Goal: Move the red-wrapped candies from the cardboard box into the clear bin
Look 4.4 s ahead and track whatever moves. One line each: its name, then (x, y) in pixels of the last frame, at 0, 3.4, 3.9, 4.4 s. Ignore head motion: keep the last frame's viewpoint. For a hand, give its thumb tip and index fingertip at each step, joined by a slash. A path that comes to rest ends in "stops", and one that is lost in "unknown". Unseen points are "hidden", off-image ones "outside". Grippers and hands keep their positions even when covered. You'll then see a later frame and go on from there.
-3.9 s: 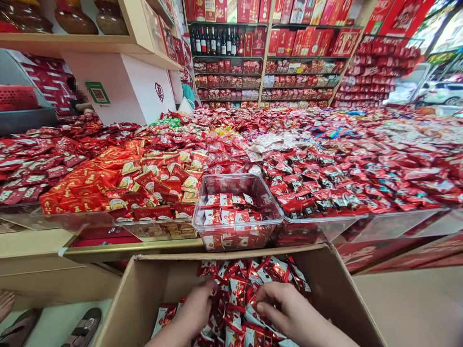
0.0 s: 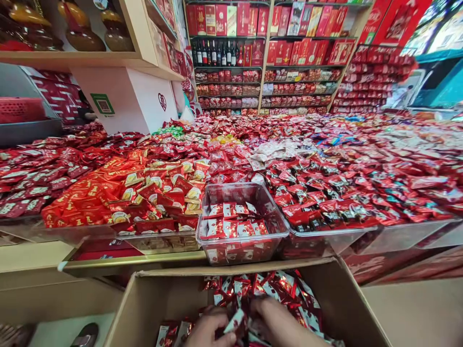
stack of red-and-white wrapped candies: (237, 322) (213, 194) (214, 197) (216, 207)
right hand: (257, 323)/(250, 321) (219, 193)/(215, 189) (214, 212)/(215, 206) (215, 203)/(215, 200)

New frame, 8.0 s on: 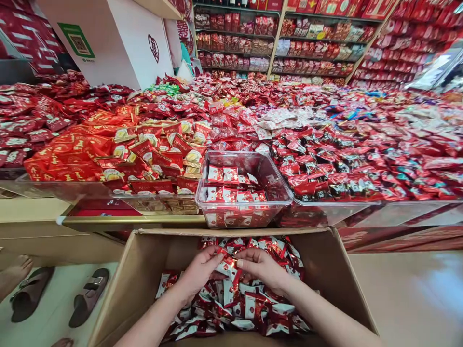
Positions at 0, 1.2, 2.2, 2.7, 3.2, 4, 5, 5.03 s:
bunch of red-and-white wrapped candies: (228, 264) (205, 251) (210, 263) (226, 262) (237, 254) (189, 279) (229, 268) (229, 268)
left hand: (226, 254)/(226, 255) (205, 250)/(206, 239) (210, 269)/(212, 265) (225, 267)/(224, 264) (232, 262)/(233, 251) (184, 287)/(190, 275) (225, 260)/(221, 264) (225, 260)/(221, 263)
right hand: (237, 262)/(235, 261) (256, 254)/(255, 252) (240, 273)/(236, 268) (234, 271)/(233, 262) (247, 250)/(244, 259) (268, 253)/(264, 243) (237, 268)/(237, 269) (237, 267)/(237, 268)

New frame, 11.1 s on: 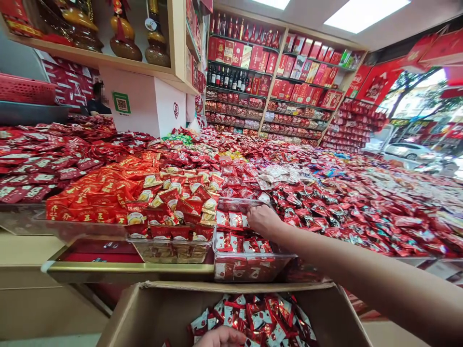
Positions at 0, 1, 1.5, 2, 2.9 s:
right hand: (253, 219)/(253, 221) (263, 293)/(261, 293) unknown

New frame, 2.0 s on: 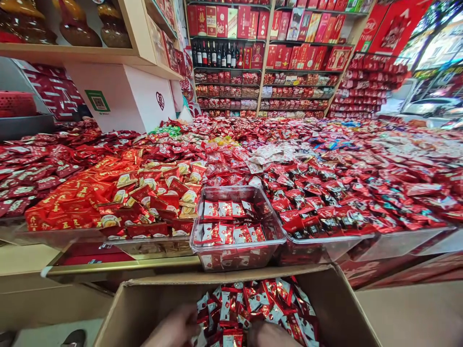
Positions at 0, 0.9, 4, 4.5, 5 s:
small bunch of red-and-white candies: hidden (236, 317) (242, 231) (250, 232) (251, 233)
left hand: (199, 335)/(194, 332) (232, 319)/(230, 307) unknown

